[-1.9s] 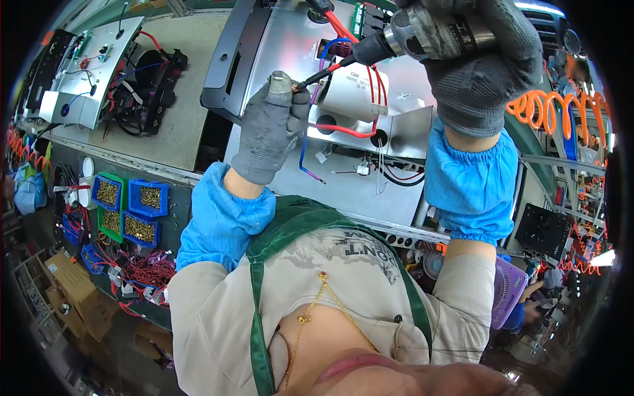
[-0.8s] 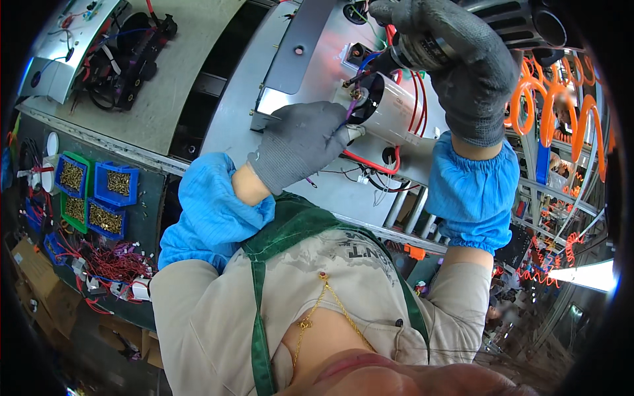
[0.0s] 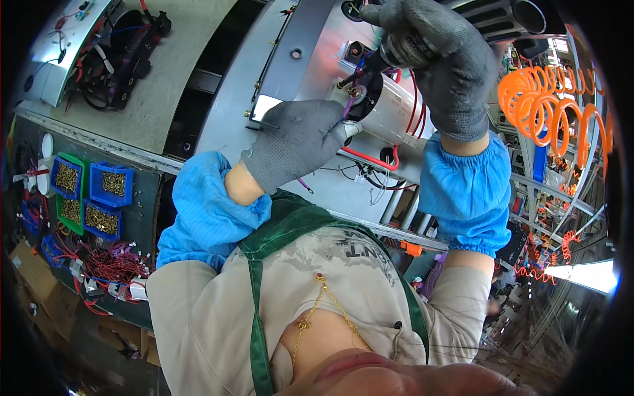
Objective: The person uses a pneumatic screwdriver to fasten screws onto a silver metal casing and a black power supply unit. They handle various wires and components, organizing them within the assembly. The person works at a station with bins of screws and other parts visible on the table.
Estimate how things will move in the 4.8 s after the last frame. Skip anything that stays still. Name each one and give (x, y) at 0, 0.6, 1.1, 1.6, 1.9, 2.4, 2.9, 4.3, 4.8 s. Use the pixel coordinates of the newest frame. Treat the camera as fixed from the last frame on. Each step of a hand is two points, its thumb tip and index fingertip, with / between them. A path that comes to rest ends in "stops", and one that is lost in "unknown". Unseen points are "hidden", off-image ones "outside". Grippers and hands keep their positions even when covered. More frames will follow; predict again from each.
pneumatic screwdriver: (426, 40) (413, 23) hidden (538, 27) (530, 16) (539, 29) (535, 20) (541, 39) (540, 28)
left hand: (350, 127)/(333, 123) (345, 129)/(328, 121) (278, 102)/(286, 82) (310, 63)/(311, 57) (333, 66)/(328, 52) (319, 66)/(316, 53) (324, 62)/(320, 50) (353, 64)/(354, 27) (429, 114)/(464, 90)
right hand: (396, 11)/(376, 15) (356, 13)/outside outside (546, 35)/(522, 5) (541, 31)/outside (545, 36)/(521, 4) (532, 25)/outside (537, 34)/(532, 17) (540, 27)/(531, 15)

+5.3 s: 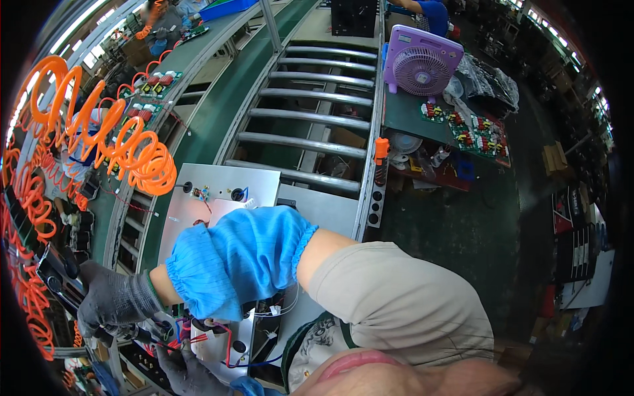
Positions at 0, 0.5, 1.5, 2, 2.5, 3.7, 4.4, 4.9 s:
pneumatic screwdriver: (75, 292) (80, 280) (178, 324) (192, 324) (131, 342) (133, 332) (142, 315) (167, 322)
left hand: (183, 343)/(163, 345) (185, 333)/(159, 327) (208, 353)/(200, 346) (215, 354)/(207, 352) (225, 343)/(193, 337) (229, 330)/(195, 327) (230, 344)/(186, 344) (226, 357)/(206, 357)
right hand: (91, 328)/(83, 305) (93, 318)/(88, 295) (127, 337)/(133, 333) (186, 368)/(178, 363) (166, 355)/(156, 347) (173, 349)/(153, 338) (172, 348)/(164, 341) (144, 334)/(131, 318)

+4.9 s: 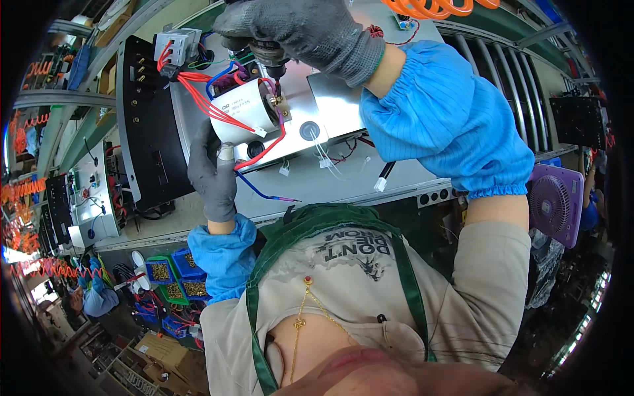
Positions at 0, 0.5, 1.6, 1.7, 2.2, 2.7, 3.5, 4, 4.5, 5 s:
pneumatic screwdriver: (266, 49) (258, 21) outside outside outside outside (254, 7) outside (293, 18) hidden
left hand: (228, 144)/(207, 122) (228, 147)/(210, 124) (213, 133)/(206, 116) (209, 138)/(203, 121) (214, 143)/(208, 120) (215, 142)/(206, 119) (214, 144)/(204, 129) (255, 156)/(246, 165) (213, 139)/(208, 133) (259, 143)/(246, 143)
right hand: (212, 26)/outside (227, 59)/(220, 34) (204, 73)/(216, 48) (201, 74)/(216, 49) (206, 68)/(216, 43) (213, 68)/(216, 42) (232, 75)/(227, 49) outside outside/(267, 1) unknown

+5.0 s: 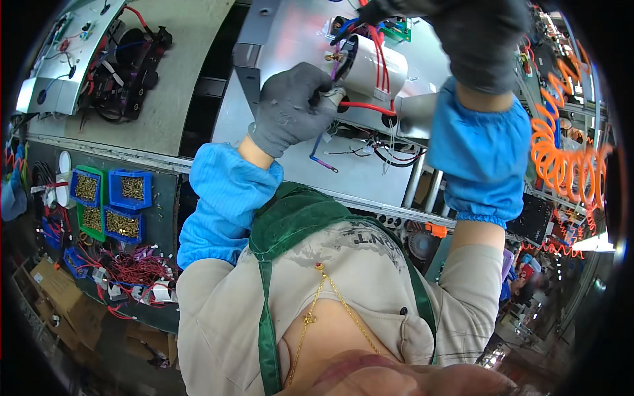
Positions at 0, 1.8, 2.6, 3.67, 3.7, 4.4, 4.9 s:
pneumatic screwdriver: hidden hidden (460, 17) outside outside (505, 29) outside
gray circuit breaker with red wires: hidden hidden outside outside outside outside (352, 9)
left hand: (343, 96)/(331, 88) (314, 86)/(308, 86) outside (351, 60)/(324, 22) (349, 60)/(325, 28) (312, 8)/outside (354, 53)/(337, 30)

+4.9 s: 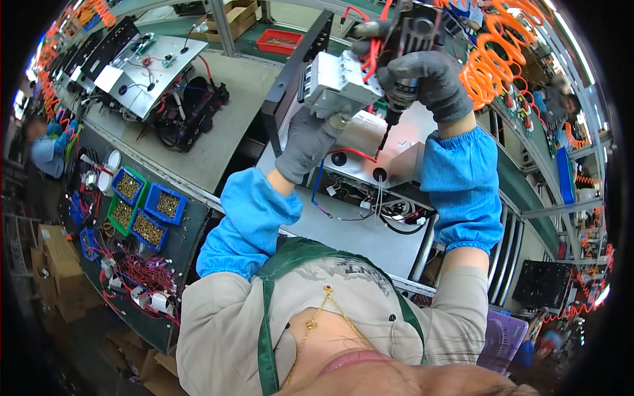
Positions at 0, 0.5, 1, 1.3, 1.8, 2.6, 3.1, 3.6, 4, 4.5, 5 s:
pneumatic screwdriver: (411, 54) (361, 63) (349, 70) (347, 72) (329, 73) (319, 83) (320, 72) (365, 78) (364, 66) (353, 72) (378, 95)
gray circuit breaker with red wires: (342, 85) (320, 98) (312, 106) (308, 106) (303, 109) (302, 115) (309, 114) (352, 100) (352, 95) (346, 101) (332, 103)
left hand: (347, 117)/(340, 102) (307, 126)/(321, 127) (321, 131)/(321, 123) (325, 143)/(318, 139) (310, 152)/(315, 137) (319, 144)/(319, 129) (320, 157)/(312, 143) (323, 148)/(294, 96) (293, 111)/(298, 103) (289, 112)/(299, 93) (295, 108)/(296, 92)
right hand: (397, 78)/(386, 74) (352, 93)/(337, 68) (338, 102)/(339, 79) (338, 100)/(338, 78) (331, 114)/(332, 90) (330, 121)/(322, 87) (326, 103)/(315, 83) (363, 118)/(339, 80) (352, 104)/(338, 66) (337, 107)/(325, 74) (392, 104)/(383, 46)

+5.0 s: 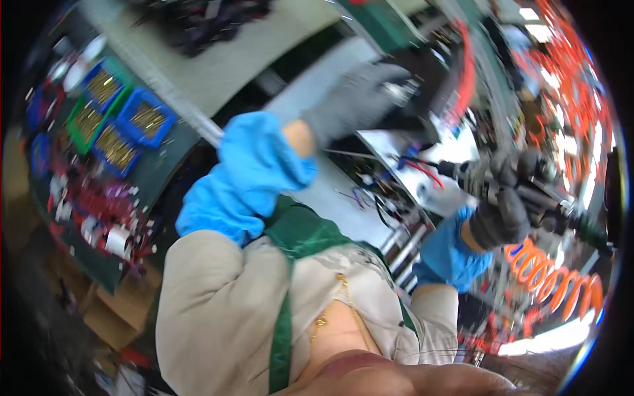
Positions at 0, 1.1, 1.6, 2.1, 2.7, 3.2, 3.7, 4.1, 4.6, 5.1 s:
pneumatic screwdriver: (510, 190) (497, 198) (496, 179) (501, 187) (515, 207) (516, 227) (521, 198) (552, 133) (529, 97) (522, 87)
small brass screw: hidden hidden hidden hidden (365, 124) (386, 143) (410, 132) (412, 61) (389, 53) (368, 58)
left hand: (402, 99)/(404, 78) (117, 80)/(118, 83) (99, 79)/(100, 75) (164, 55)/(172, 49) (359, 118)/(373, 118) (383, 138)/(389, 135) (391, 117)/(394, 122) (360, 110)/(379, 146) (361, 104)/(401, 143) (352, 77)/(350, 46)
right hand: (513, 205)/(542, 172) (487, 183)/(477, 156) (477, 178)/(472, 162) (470, 171)/(487, 150) (550, 234)/(575, 206) (543, 247)/(571, 220) (553, 222)/(568, 197) (584, 179)/(588, 153) (567, 121)/(564, 97) (567, 110)/(563, 84)

